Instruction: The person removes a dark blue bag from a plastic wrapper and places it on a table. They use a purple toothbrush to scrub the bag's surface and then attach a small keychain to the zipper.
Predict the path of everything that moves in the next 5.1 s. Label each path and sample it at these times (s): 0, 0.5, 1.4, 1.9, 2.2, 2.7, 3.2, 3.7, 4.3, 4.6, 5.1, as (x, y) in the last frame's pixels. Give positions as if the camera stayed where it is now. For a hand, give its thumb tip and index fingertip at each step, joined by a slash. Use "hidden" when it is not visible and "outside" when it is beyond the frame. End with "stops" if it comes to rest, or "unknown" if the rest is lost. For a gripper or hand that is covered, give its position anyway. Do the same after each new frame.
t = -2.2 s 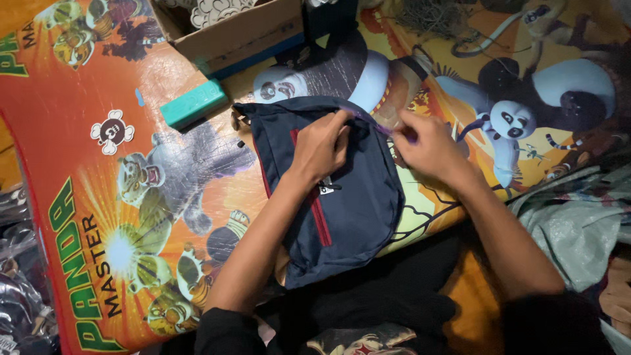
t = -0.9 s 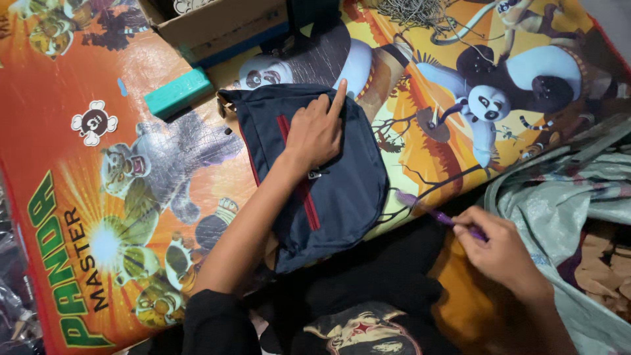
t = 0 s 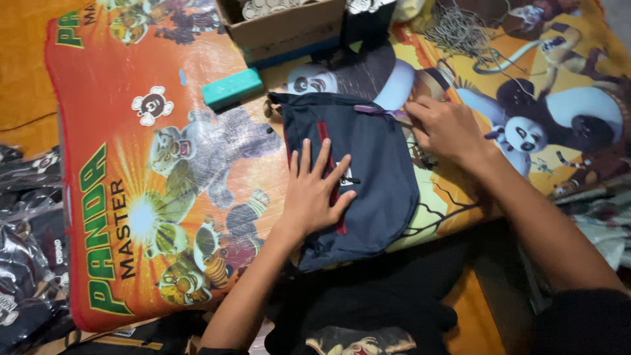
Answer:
purple toothbrush: (392, 113) (377, 109) (394, 215) (368, 241) (375, 243) (407, 229) (425, 150) (338, 113) (421, 245) (418, 190) (403, 227)
left hand: (355, 197)/(349, 159) (353, 194)/(346, 155) (336, 181)/(344, 159) (331, 177)/(344, 159) (331, 178)/(343, 159) (342, 186)/(346, 160) (344, 189)/(347, 159) (342, 189)/(344, 159) (332, 178)/(326, 149) (298, 188)/(307, 170) (289, 206)/(310, 192)
right hand: (415, 126)/(411, 115) (405, 120)/(400, 107) (417, 233)/(415, 230) (396, 239)/(386, 230) (402, 245)/(393, 242) (433, 239)/(425, 230) (442, 167)/(441, 158) (359, 123)/(351, 112) (449, 248)/(457, 249) (445, 207)/(442, 195) (408, 199)/(411, 199)

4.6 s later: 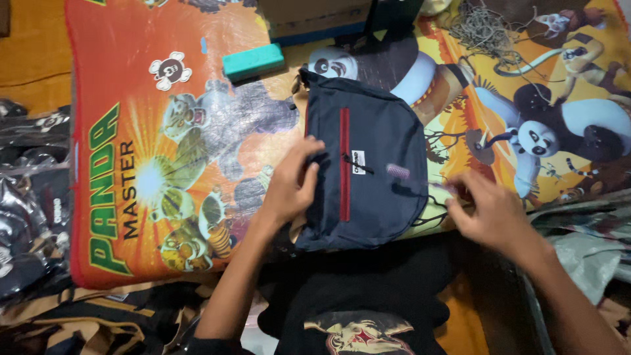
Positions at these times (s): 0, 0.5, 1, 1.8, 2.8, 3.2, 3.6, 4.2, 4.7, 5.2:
dark blue bag with red zipper: (363, 162) (355, 168) (393, 136) (363, 160) (359, 155) (359, 154) (359, 153) (360, 155) (354, 149) (357, 150)
purple toothbrush: (428, 181) (411, 215) (520, 128) (360, 139) (351, 154) (350, 158) (348, 195) (347, 98) (349, 98) (349, 103)
left hand: (312, 165)/(323, 148) (300, 182)/(323, 171) (312, 203)/(312, 168) (323, 152)/(304, 153) (301, 147)/(295, 150) (308, 174)/(305, 156) (305, 172)/(304, 155) (315, 130)/(304, 132) (300, 126)/(296, 133) (309, 127)/(305, 119)
right hand: (454, 200)/(452, 188) (419, 188)/(421, 189) (484, 124)/(499, 140) (368, 143)/(378, 137) (362, 159)/(368, 166) (364, 164)/(369, 170) (363, 199)/(367, 200) (359, 104)/(363, 100) (360, 103)/(366, 115) (361, 106)/(367, 106)

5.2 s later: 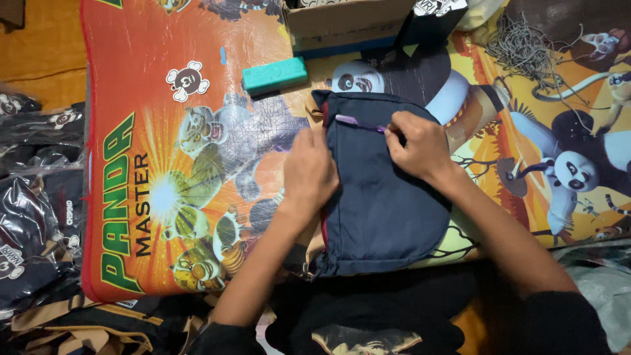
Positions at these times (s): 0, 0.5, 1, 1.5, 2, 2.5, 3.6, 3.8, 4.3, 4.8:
purple toothbrush: (375, 127) (387, 109) (501, 167) (453, 260) (419, 254) (453, 248) (404, 222) (411, 216) (417, 129) (366, 128)
left hand: (332, 154)/(329, 145) (371, 183)/(385, 145) (373, 181)/(388, 147) (373, 184)/(389, 150) (373, 184)/(387, 151) (372, 184)/(388, 151) (355, 171)/(366, 146) (348, 182)/(350, 155) (346, 183)/(345, 152) (340, 181)/(333, 146)
right hand: (388, 131)/(395, 132) (404, 121)/(406, 116) (517, 181)/(523, 186) (468, 270)/(475, 275) (437, 262)/(438, 254) (477, 252)/(482, 251) (425, 240)/(424, 230) (430, 224)/(427, 215) (427, 154)/(425, 144) (382, 141)/(384, 134)

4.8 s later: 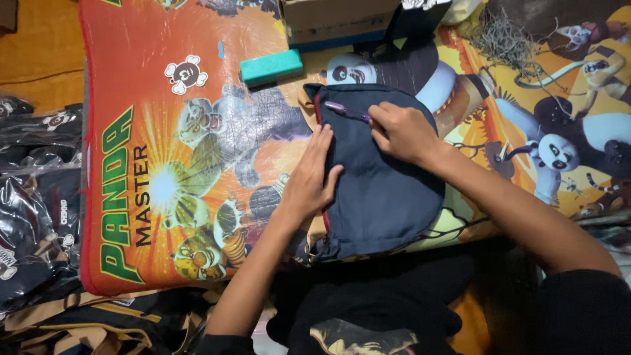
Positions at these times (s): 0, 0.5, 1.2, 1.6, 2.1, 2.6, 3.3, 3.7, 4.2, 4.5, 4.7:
purple toothbrush: (361, 116) (387, 204) (408, 196) (389, 142) (367, 162) (361, 216) (374, 171) (436, 197) (452, 193) (446, 235) (442, 216)
left hand: (338, 165)/(331, 131) (332, 164)/(329, 133) (340, 166)/(341, 138) (336, 160)/(320, 160) (322, 155)/(312, 162) (323, 156)/(312, 162) (326, 156)/(315, 160) (328, 160)/(316, 161) (374, 204)/(373, 197) (372, 227)/(375, 217) (349, 207)/(359, 202)
right hand: (376, 128)/(378, 122) (410, 210)/(408, 204) (423, 217)/(423, 215) (401, 153)/(407, 153) (378, 170)/(386, 179) (377, 210)/(383, 210) (387, 187)/(396, 187) (448, 210)/(454, 197) (464, 203)/(468, 193) (457, 239)/(466, 235) (444, 223)/(458, 222)

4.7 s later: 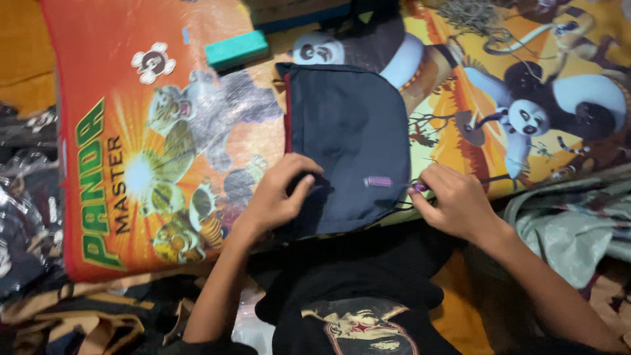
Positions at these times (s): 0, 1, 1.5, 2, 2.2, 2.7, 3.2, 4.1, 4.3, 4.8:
dark blue bag with red zipper: (343, 148) (314, 133) (295, 149) stops
purple toothbrush: (408, 184) (302, 70) (325, 99) (378, 190) (366, 189) (365, 188) (359, 192) (362, 191) (363, 188) (362, 195)
left hand: (311, 179)/(321, 174) (187, 200)/(199, 195) (338, 191)/(342, 184) (366, 204)/(370, 196) (365, 203)/(366, 198) (364, 203)/(362, 195) (363, 204)/(359, 200) (363, 205)/(363, 198) (364, 204)/(364, 196) (362, 204)/(361, 200)
right hand: (411, 191)/(424, 190) (304, 117)/(318, 100) (329, 130)/(338, 117) (397, 201)/(392, 191) (393, 198)/(389, 191) (384, 191)/(384, 186) (387, 188)/(377, 179) (384, 187)/(382, 178) (384, 186)/(387, 178) (391, 195)/(382, 183)

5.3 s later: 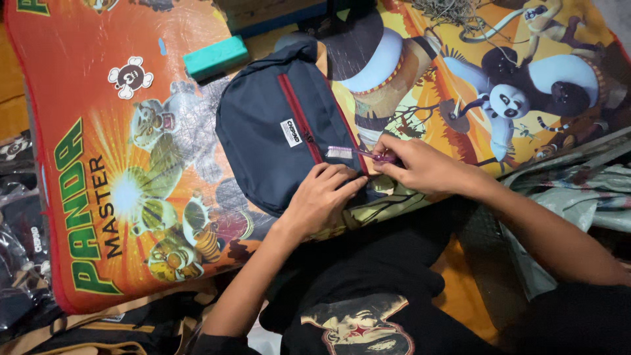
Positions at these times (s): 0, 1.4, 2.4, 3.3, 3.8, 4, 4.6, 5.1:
purple toothbrush: (365, 154) (355, 124) (310, 36) stops
skull-shaped keychain tag: hidden hidden hidden hidden hidden hidden outside (365, 135)
thin gray string: hidden hidden hidden outside outside outside (320, 24) (385, 126)
left hand: (356, 190)/(365, 180) (349, 192)/(367, 178) (326, 73)/(335, 69) (326, 60)/(331, 61) (301, 57)/(303, 61) (300, 57)/(301, 61) (300, 58)/(303, 64) (367, 127)/(373, 131)
right hand: (379, 168)/(376, 158) (359, 129)/(369, 123) (409, 1)/outside outside outside outside outside (387, 120)/(380, 113)

